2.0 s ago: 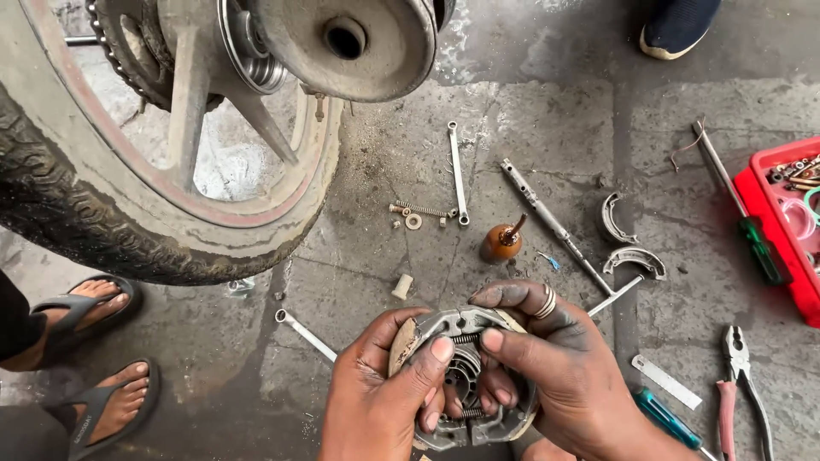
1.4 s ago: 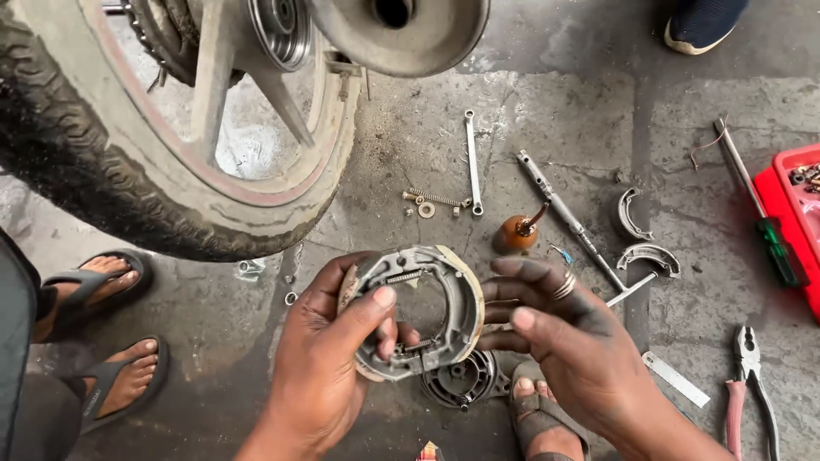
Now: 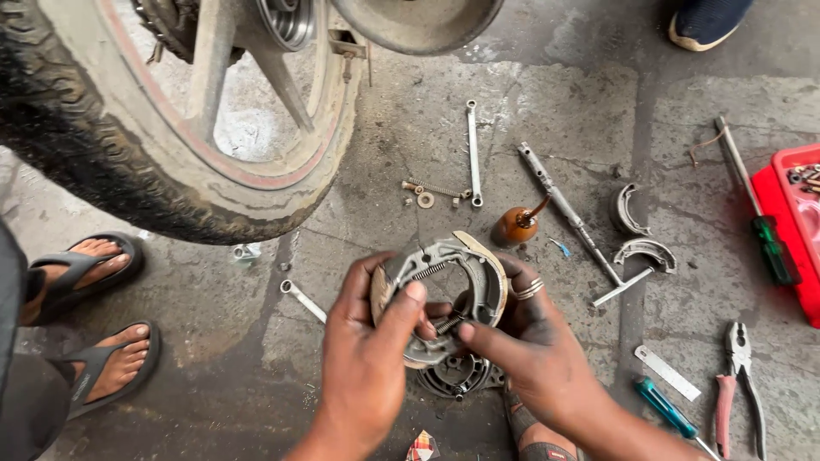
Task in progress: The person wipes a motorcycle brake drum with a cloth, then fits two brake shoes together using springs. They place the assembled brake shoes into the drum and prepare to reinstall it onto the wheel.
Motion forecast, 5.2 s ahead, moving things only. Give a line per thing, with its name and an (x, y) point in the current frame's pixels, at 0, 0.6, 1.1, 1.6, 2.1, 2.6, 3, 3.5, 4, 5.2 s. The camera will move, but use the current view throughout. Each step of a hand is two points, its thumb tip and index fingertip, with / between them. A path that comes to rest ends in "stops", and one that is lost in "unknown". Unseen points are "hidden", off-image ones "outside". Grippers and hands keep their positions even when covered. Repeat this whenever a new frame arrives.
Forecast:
spring-linked pair of brake shoes: (438, 298) (440, 271) (454, 333) (439, 297) (451, 379) (455, 381) (456, 381) (454, 380) (454, 375) (458, 375)
left hand: (415, 289)/(417, 266) (403, 282)/(415, 272) (422, 309)/(390, 253) (416, 260)/(425, 250) (426, 338)/(432, 350) (445, 359)/(444, 373) (447, 356)/(445, 369) (448, 354)/(445, 366) (447, 348)/(440, 359) (453, 350)/(436, 363)
right hand: (470, 331)/(478, 257) (478, 297)/(474, 263) (489, 321)/(475, 291) (452, 255)/(436, 228) (460, 342)/(450, 340) (458, 361)/(463, 367) (457, 360)/(463, 361) (458, 360)/(462, 359) (459, 353)/(469, 349) (465, 358)/(475, 350)

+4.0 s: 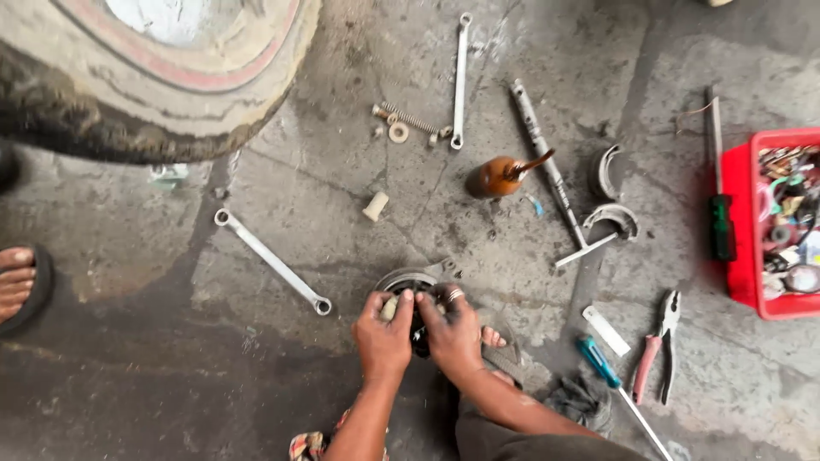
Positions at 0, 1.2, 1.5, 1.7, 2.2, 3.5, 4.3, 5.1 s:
spring-linked pair of brake shoes: (414, 318) (418, 317) (413, 323) (416, 312) (425, 310) (418, 302) stops
left hand: (409, 290)/(399, 300) (416, 293)/(395, 303) (415, 294)/(395, 302) (410, 281)/(392, 294) (420, 281)/(405, 294) (405, 281)/(384, 294) (414, 270)/(391, 282) (423, 279)/(383, 253)
right hand: (422, 296)/(431, 292) (428, 301)/(437, 293) (421, 309)/(435, 297) (423, 301)/(437, 295) (431, 297)/(436, 282) (425, 299)/(424, 282) (428, 294)/(430, 274) (430, 298)/(437, 266)

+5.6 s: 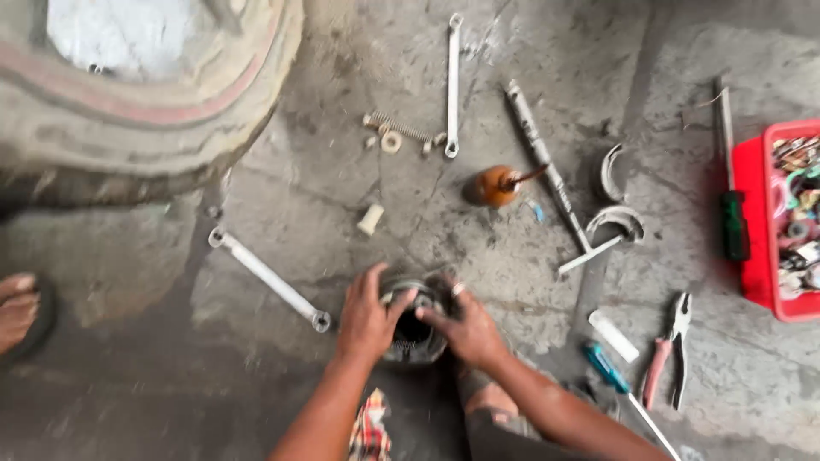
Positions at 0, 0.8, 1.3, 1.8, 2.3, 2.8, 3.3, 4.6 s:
spring-linked pair of brake shoes: (410, 324) (408, 327) (397, 319) (406, 307) (405, 272) (403, 266) (407, 246) (418, 244)
round metal brake drum backing plate: (411, 311) (411, 309) (405, 309) (413, 297) (417, 216) (417, 245) (417, 241) (425, 238)
left hand: (418, 297)/(385, 265) (398, 327)/(375, 274) (390, 322)/(378, 286) (392, 308)/(379, 263) (375, 301)/(333, 183) (361, 350)/(312, 272) (361, 405)/(350, 360) (371, 355)/(368, 330)
right hand: (424, 314)/(440, 277) (412, 370)/(427, 281) (387, 363)/(378, 280) (448, 310)/(471, 272) (441, 318)/(475, 215) (437, 271)/(453, 253) (431, 254)/(441, 247) (422, 243)/(428, 178)

